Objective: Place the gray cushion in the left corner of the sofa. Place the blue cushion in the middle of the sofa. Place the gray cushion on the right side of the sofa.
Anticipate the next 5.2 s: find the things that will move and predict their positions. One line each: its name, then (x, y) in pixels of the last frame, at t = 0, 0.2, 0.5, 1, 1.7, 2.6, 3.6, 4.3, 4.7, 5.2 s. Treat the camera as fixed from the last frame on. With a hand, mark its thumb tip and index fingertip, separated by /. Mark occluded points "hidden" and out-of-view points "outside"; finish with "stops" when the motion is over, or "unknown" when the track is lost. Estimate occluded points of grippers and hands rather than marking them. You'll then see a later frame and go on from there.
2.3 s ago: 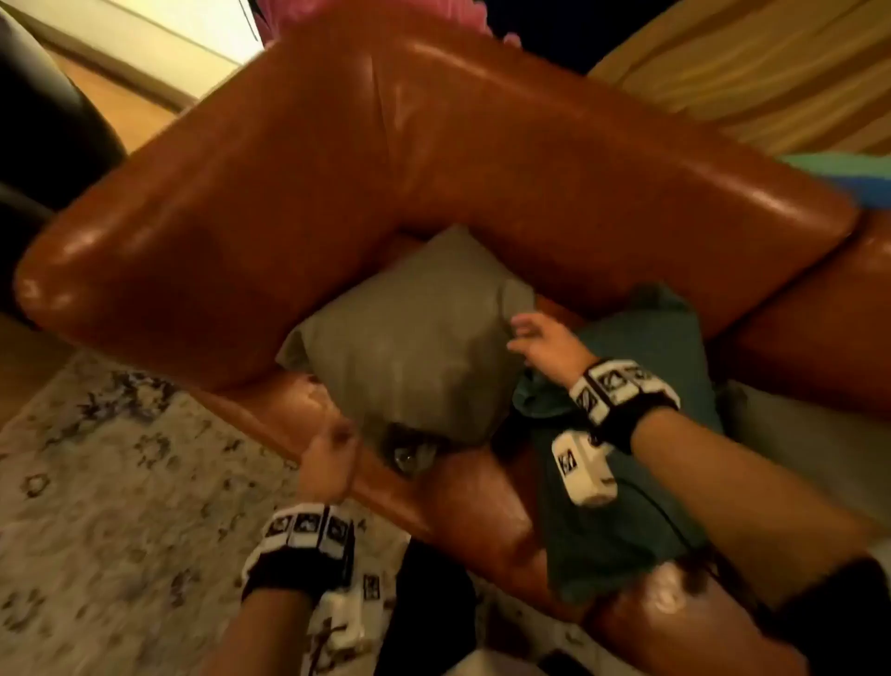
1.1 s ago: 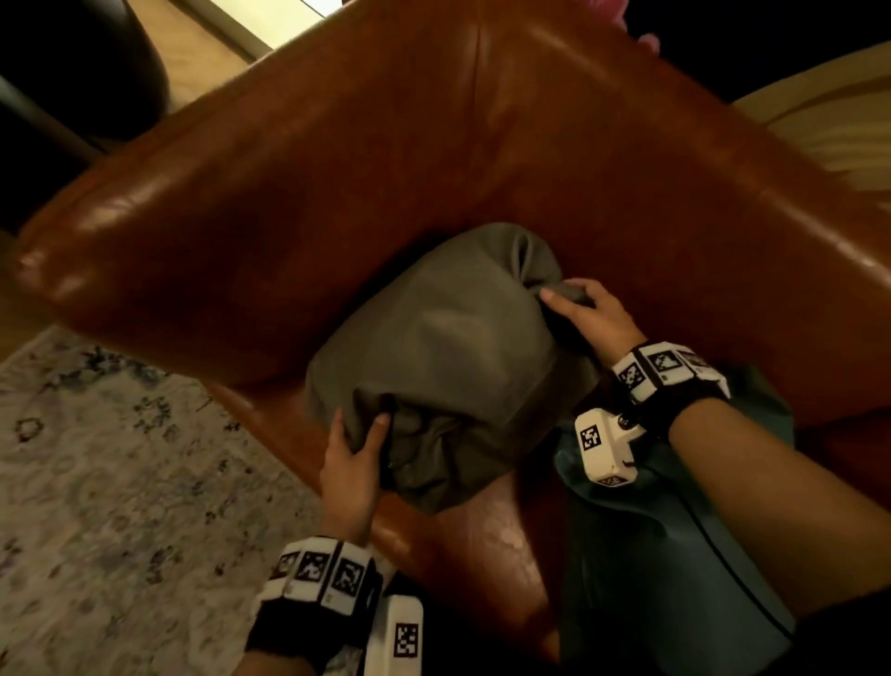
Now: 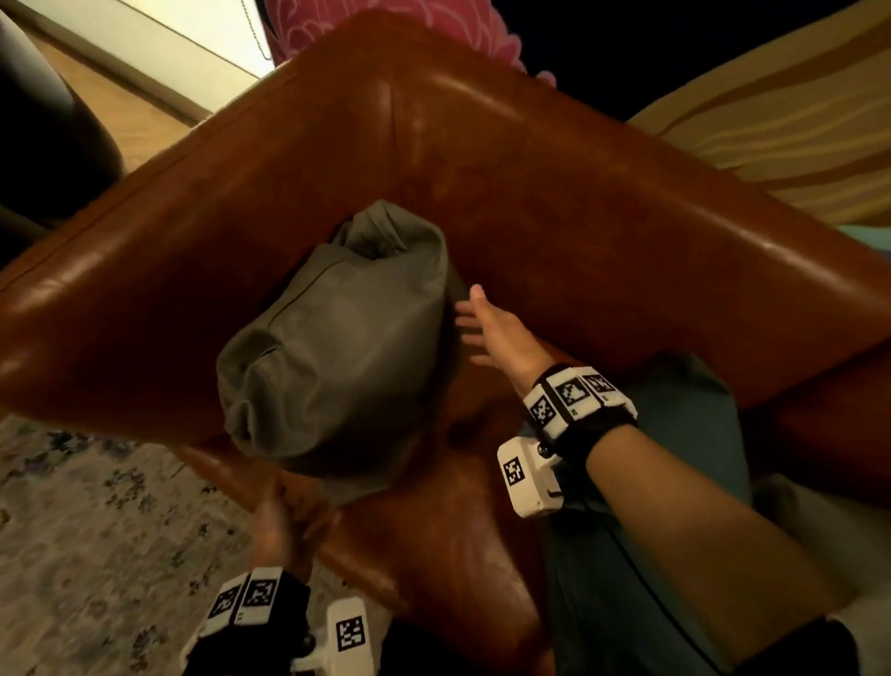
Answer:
blue cushion: (633, 557) (633, 557) (658, 530) (664, 527) (713, 431) (701, 391) outside stops
gray cushion: (828, 537) (828, 537) (828, 537) (828, 537) (828, 537) (828, 537) (885, 621) outside outside outside
left hand: (275, 476)/(296, 472) (396, 538)/(395, 535) (547, 472)/(513, 464) (551, 460)/(546, 440) (570, 369)/(545, 337) (619, 376)/(570, 332) outside/(791, 615) outside outside outside
right hand: (470, 288)/(453, 300) (598, 368)/(580, 366) (780, 591)/(783, 585) (754, 635)/(707, 644) (815, 536)/(778, 508) (834, 427)/(780, 433) outside outside outside outside

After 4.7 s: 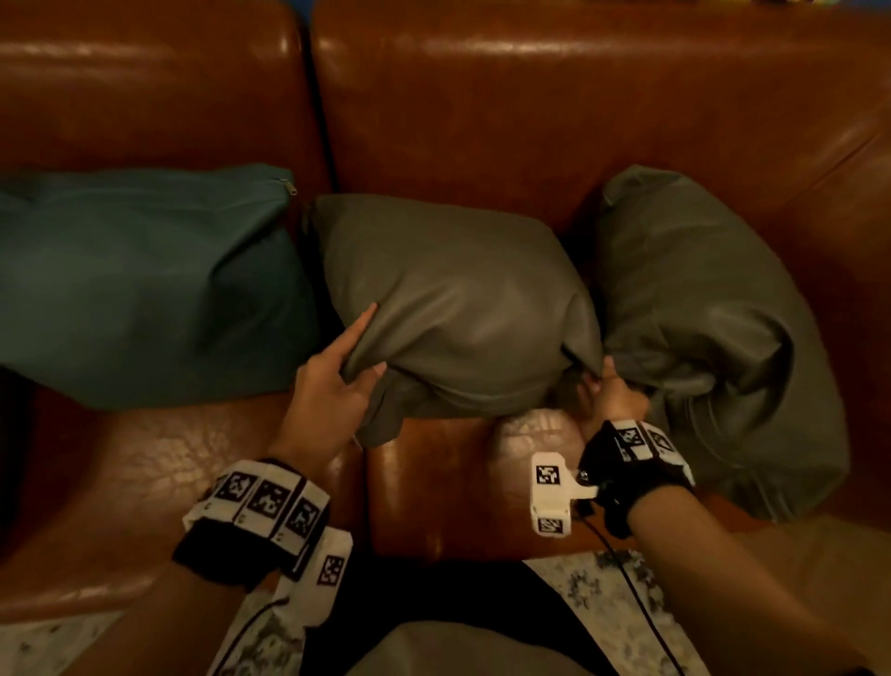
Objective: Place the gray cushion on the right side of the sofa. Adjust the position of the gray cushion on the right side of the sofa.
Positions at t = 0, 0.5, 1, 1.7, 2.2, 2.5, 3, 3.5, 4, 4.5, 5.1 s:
gray cushion: (452, 309) (471, 314) (485, 314) (470, 274) (464, 287) (453, 275) stops
gray cushion: (717, 334) (717, 334) (717, 334) (717, 334) (717, 334) (717, 334) (670, 314) (732, 337) (755, 383) (757, 353) (775, 362)
left hand: (383, 364)/(379, 304) (355, 316)/(329, 290) (352, 319)/(349, 314) (423, 335)/(380, 299) (396, 312)/(353, 280) (460, 406)/(438, 412) (645, 347)/(629, 290) (819, 234)/(820, 203) (836, 333)/(779, 253) (818, 364)/(722, 309) (878, 429)/(792, 340)
right hand: (604, 361)/(596, 361) (608, 320)/(594, 324) (610, 322)/(605, 357) (618, 237)/(619, 242) (608, 228)/(604, 234) (717, 352)/(706, 350) (721, 460)/(770, 454) outside outside outside outside

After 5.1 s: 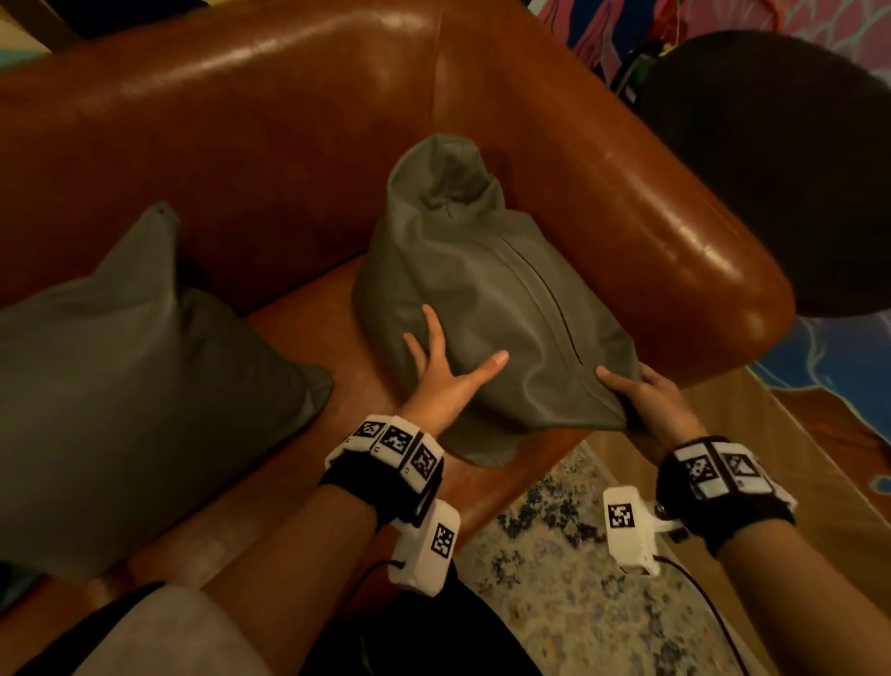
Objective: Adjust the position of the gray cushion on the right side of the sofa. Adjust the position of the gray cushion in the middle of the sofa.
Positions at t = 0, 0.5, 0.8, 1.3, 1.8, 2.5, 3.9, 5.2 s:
gray cushion: (125, 404) (125, 404) (108, 397) (145, 368) (157, 363) (126, 378) (241, 352) (241, 352)
gray cushion: (480, 307) (499, 284) (499, 284) (499, 284) (499, 284) (499, 284) (494, 324) (493, 325)
left hand: (509, 355)/(430, 301) (134, 411)/(120, 403) outside outside outside outside (400, 180)/(388, 165) (404, 173)/(401, 168)
right hand: (579, 366)/(600, 355) (302, 341)/(290, 308) (92, 317)/(202, 288) (180, 282)/(223, 288) (199, 271)/(235, 280) (187, 268)/(241, 282) (630, 378)/(663, 385) (644, 432)/(637, 416)

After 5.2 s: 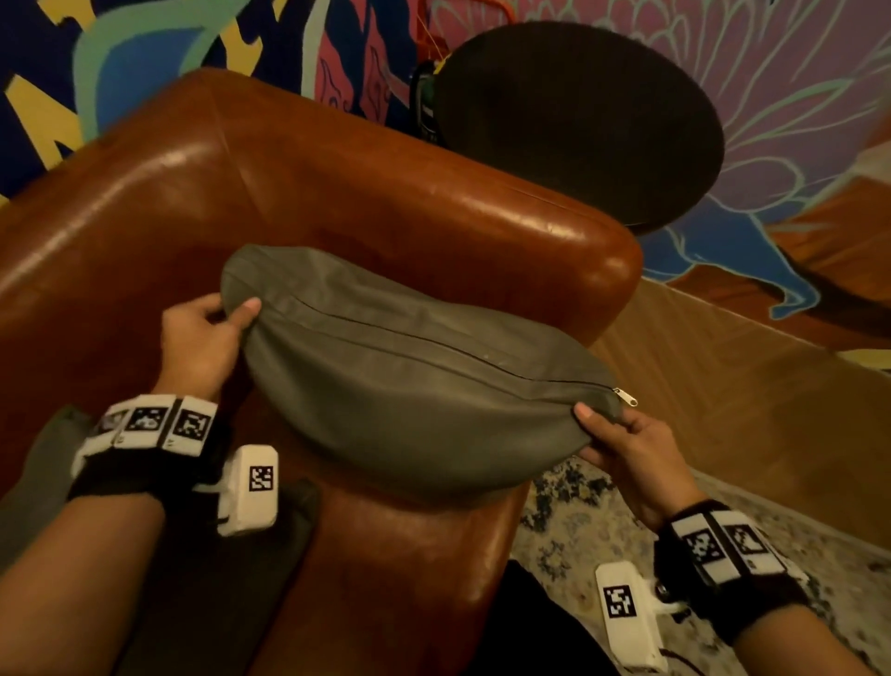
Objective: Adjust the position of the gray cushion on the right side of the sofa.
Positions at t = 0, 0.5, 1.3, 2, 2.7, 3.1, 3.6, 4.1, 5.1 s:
gray cushion: (418, 376) (420, 379) (412, 378) (423, 377) (425, 385) (423, 373) (423, 380) (426, 386) (451, 389)
left hand: (261, 297)/(255, 291) (272, 303)/(278, 323) (298, 287)/(266, 289) (276, 292)/(281, 296) (421, 368)/(419, 325) (352, 345)/(353, 303) (365, 299)/(366, 270) (305, 297)/(269, 261) (332, 245)/(327, 280)
right hand: (582, 413)/(571, 397) (572, 382)/(577, 386) (561, 363)/(603, 365) (591, 384)/(576, 385) (456, 401)/(462, 350) (532, 366)/(546, 332) (533, 358)/(543, 327) (579, 377)/(614, 358) (635, 347)/(612, 370)

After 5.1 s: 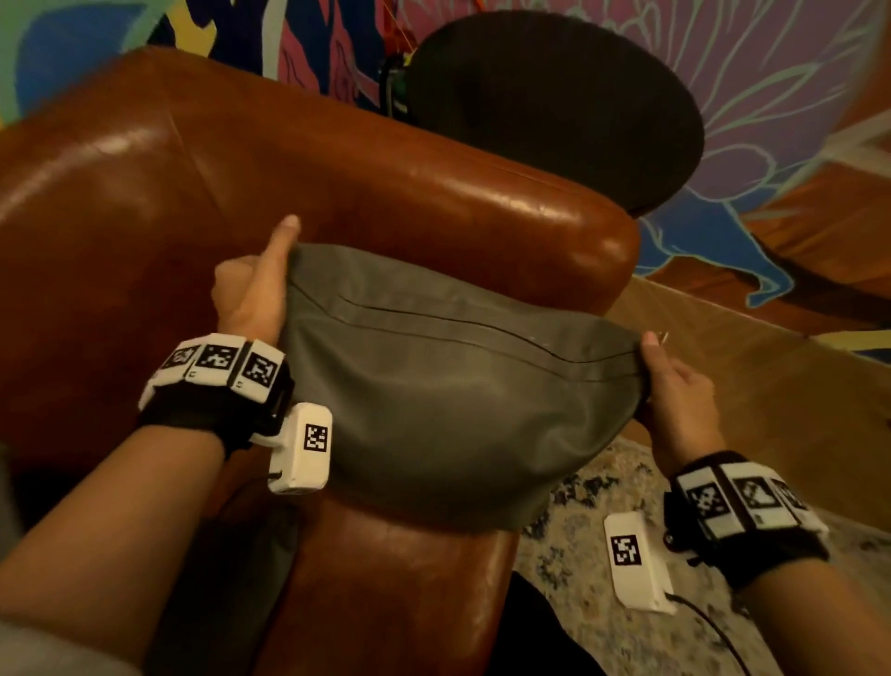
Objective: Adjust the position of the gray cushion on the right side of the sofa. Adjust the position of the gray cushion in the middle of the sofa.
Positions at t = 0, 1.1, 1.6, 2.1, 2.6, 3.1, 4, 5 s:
gray cushion: (209, 592) (209, 592) (209, 592) (209, 592) (209, 592) (209, 592) outside outside
gray cushion: (445, 387) (419, 389) (418, 370) (440, 372) (428, 374) (443, 287) stops
left hand: (300, 229)/(297, 271) (221, 247)/(221, 280) (210, 257)/(229, 282) (211, 273)/(233, 301) (64, 345)/(108, 353) outside outside outside
right hand: (644, 329)/(619, 358) (622, 332)/(605, 370) (624, 365)/(620, 408) (615, 363)/(592, 409) (613, 379)/(661, 430) (84, 610)/(146, 587) outside outside

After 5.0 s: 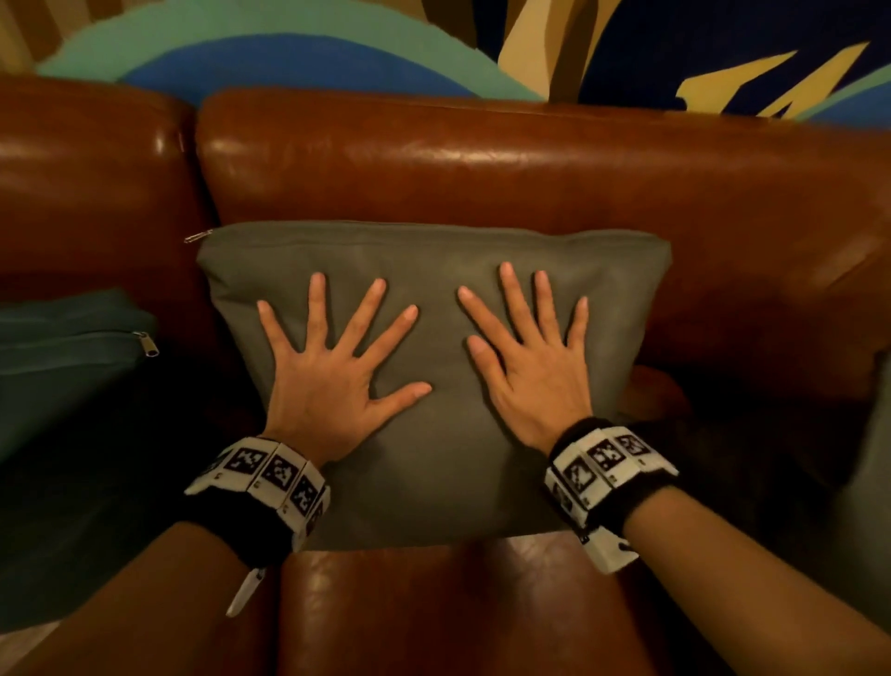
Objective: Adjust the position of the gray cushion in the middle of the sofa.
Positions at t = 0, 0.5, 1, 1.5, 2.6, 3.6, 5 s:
gray cushion: (439, 379) (454, 391) (449, 381) (453, 426) (460, 470) (465, 436) (466, 417)
left hand: (423, 386)/(404, 309) (467, 353)/(461, 294) (355, 430)/(338, 372) (229, 269)/(232, 296) (176, 394)/(199, 417) (188, 319)/(232, 370) (219, 305)/(252, 345)
right hand: (474, 338)/(472, 284) (581, 325)/(586, 280) (582, 406)/(607, 361) (689, 271)/(659, 298) (719, 364)/(741, 360) (720, 322)/(702, 359) (678, 303)/(664, 343)

